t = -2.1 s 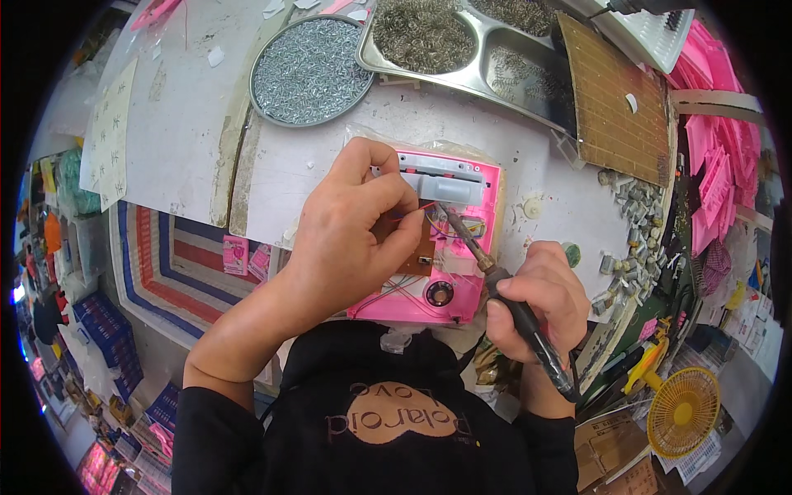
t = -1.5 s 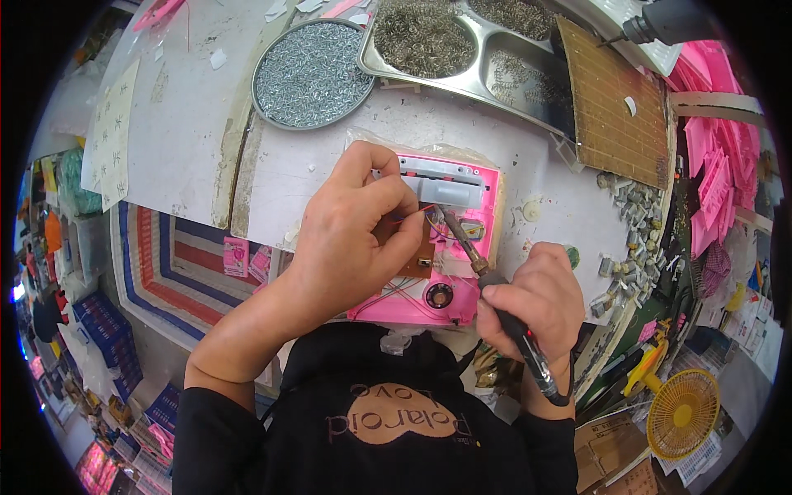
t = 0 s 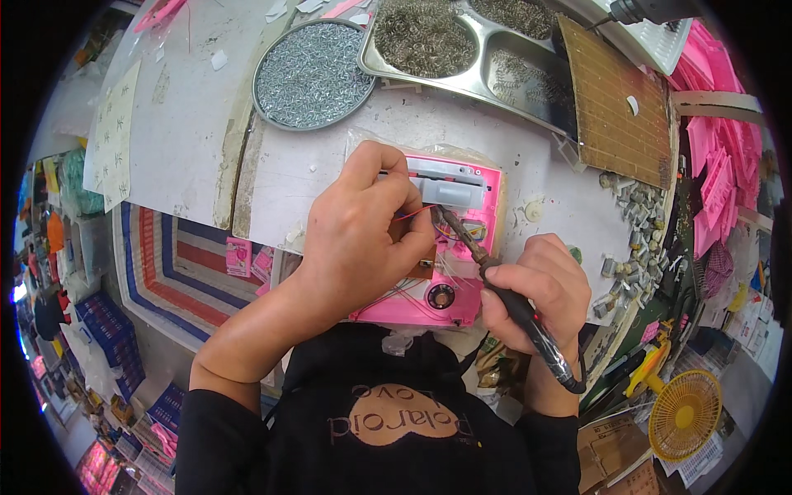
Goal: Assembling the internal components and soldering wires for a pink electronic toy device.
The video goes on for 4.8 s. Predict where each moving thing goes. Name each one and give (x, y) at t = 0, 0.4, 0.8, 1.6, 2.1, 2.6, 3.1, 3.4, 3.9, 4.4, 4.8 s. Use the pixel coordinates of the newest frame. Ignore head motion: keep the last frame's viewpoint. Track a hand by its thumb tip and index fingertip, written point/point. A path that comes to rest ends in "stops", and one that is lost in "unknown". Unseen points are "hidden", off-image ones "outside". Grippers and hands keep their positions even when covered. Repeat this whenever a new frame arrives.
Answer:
black-handled soldering iron: (502, 287) (502, 285) (503, 285) (541, 309) (551, 305) (553, 303) (558, 306) (542, 315) stops
left hand: (414, 215)/(407, 208) (413, 211)/(405, 208) (413, 211)/(405, 208) (418, 212)/(407, 211) (413, 212)/(404, 206) (446, 248)/(465, 236) stops
right hand: (485, 281)/(493, 270) (484, 280)/(494, 266) (485, 283)/(495, 269) (519, 317)/(545, 302) (530, 312)/(559, 296) (535, 307)/(562, 294) (538, 311)/(565, 298) (525, 314)/(543, 301) (519, 314)/(537, 301) (527, 314)/(546, 300) (527, 314)/(545, 301)

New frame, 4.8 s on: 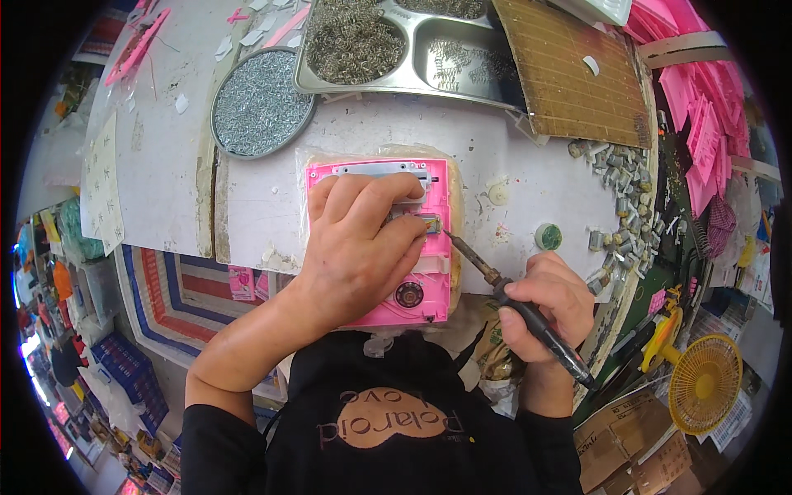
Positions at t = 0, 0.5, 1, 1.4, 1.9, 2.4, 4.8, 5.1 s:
black-handled soldering iron: (515, 299) (518, 300) (521, 303) (520, 302) (532, 277) (449, 272) (498, 337) (495, 336)
left hand: (410, 244)/(416, 231) (411, 244)/(417, 231) (411, 244)/(417, 232) (408, 248)/(419, 239) (407, 267)/(416, 256) (401, 274)/(411, 263) (393, 291)/(407, 280) (386, 299)/(404, 282)
right hand: (499, 302)/(514, 286) (501, 302)/(516, 286) (503, 304)/(516, 290) (503, 305)/(519, 289) (502, 295)/(528, 266) (431, 283)/(440, 264) (488, 344)/(491, 329) (484, 342)/(488, 328)

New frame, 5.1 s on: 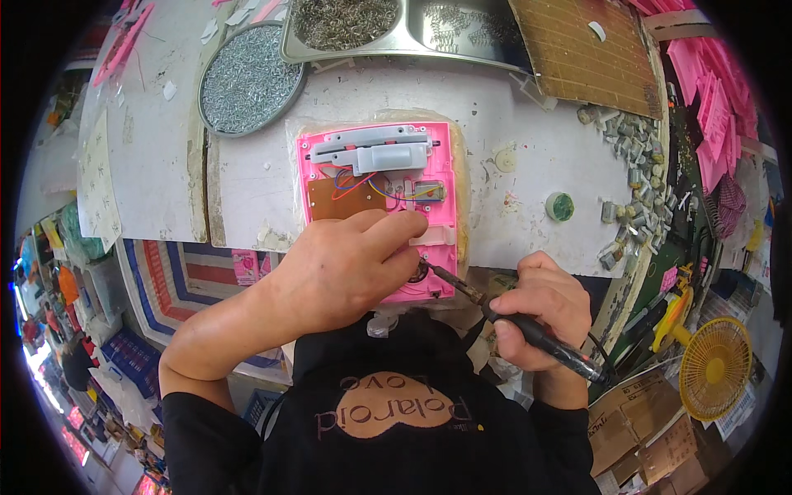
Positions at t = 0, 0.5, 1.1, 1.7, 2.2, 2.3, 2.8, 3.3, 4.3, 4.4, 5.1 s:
black-handled soldering iron: (506, 313) (501, 310) (521, 316) (532, 312) (554, 309) (623, 301) (711, 306) (709, 236) hidden hidden hidden
left hand: (389, 275)/(407, 257) (389, 277)/(405, 257) (387, 275)/(404, 257) (408, 213)/(409, 196) (395, 229)/(413, 208) (388, 256)/(410, 233) (389, 280)/(415, 275) (396, 285)/(406, 266) (407, 224)/(423, 196) (408, 222)/(423, 195) (420, 192)/(430, 173)
right hand: (494, 320)/(499, 305) (489, 313)/(490, 300) (506, 321)/(512, 305) (516, 319)/(525, 301) (541, 318)/(554, 295) (625, 316)/(634, 293) (718, 301)/(718, 300) (710, 254)/(705, 241) (449, 196)/(465, 197) (453, 196)/(465, 197) (449, 197)/(471, 201)

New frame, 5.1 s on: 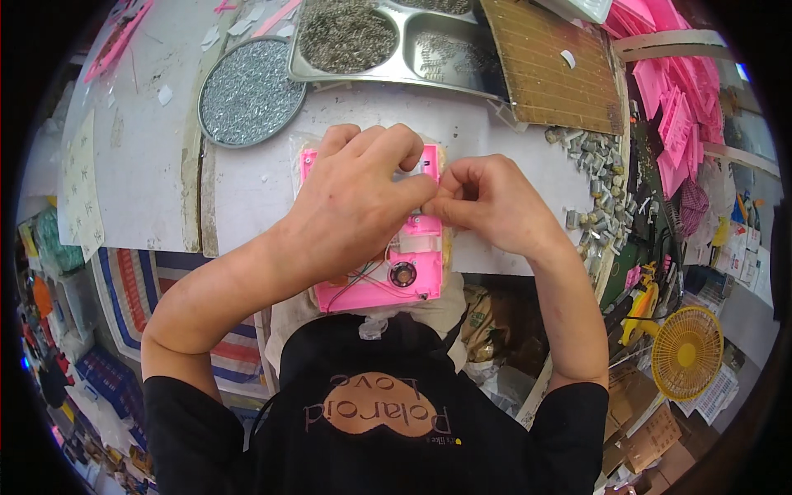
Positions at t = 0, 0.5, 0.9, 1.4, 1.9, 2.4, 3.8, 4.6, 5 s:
pink plastic back cover: hidden hidden hidden hidden hidden (703, 142) (379, 225) (375, 224) (380, 218)
left hand: (409, 205)/(420, 189) (394, 207)/(411, 194) (437, 190)/(452, 176) (398, 243)/(425, 199) (393, 256)/(425, 207) (310, 190)/(310, 125) (351, 266)/(310, 178) (341, 302)/(313, 214) (326, 302)/(327, 212)
right hand: (432, 210)/(450, 214) (428, 214)/(441, 212) (432, 214)/(443, 212) (418, 214)/(427, 201) (604, 89)/(610, 90) (720, 132)/(728, 125) (428, 274)/(445, 230) (427, 273)/(419, 226) (432, 281)/(431, 229)

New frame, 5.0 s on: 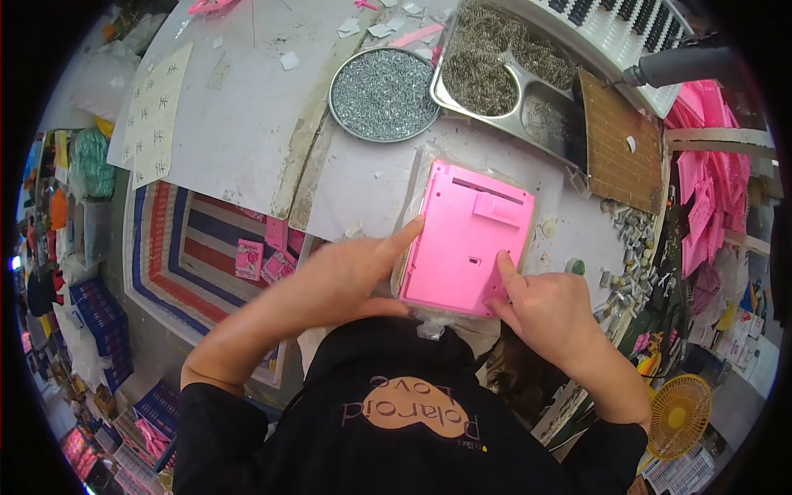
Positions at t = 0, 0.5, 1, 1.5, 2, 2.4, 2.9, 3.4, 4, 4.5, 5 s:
gray electric screwdriver: (687, 64) (687, 64) (687, 64) (687, 64) (687, 64) (687, 64) (687, 64) hidden hidden hidden (633, 91)
left hand: (399, 302)/(423, 223) (363, 101)/(353, 102) (425, 194)/(412, 188) (440, 200)/(422, 191) (381, 94)/(365, 86) (365, 100)/(347, 104) (390, 160)/(380, 152) (478, 294)/(486, 285) (474, 299)/(482, 292) (483, 299)/(500, 278) (358, 92)/(346, 90)
right hand: (495, 303)/(504, 259) (390, 91)/(392, 83) (389, 71)/(396, 61) (538, 187)/(533, 168) (527, 191)/(525, 174) (395, 73)/(398, 73) (518, 195)/(510, 180) (496, 263)/(500, 243) (499, 259)/(505, 244) (524, 259)/(532, 240) (678, 68)/(671, 17)

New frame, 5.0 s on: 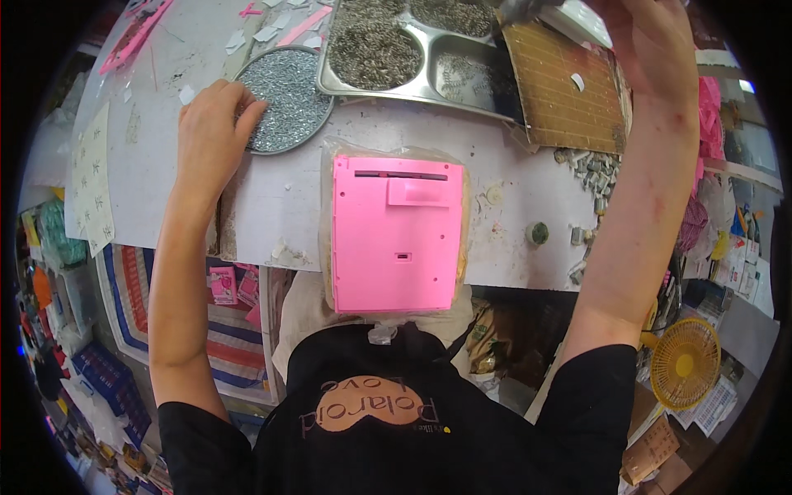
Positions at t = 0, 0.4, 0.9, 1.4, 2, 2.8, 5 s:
gray electric screwdriver: (544, 6) (674, 133) (637, 317) (634, 277) (596, 384) (548, 392) (633, 336)
left hand: (260, 103)/(249, 104) (351, 175)/(341, 173) (402, 260)/(392, 255) (289, 106)/(281, 96) (286, 100)/(259, 118) (405, 306)/(381, 291) (401, 284)/(387, 271)

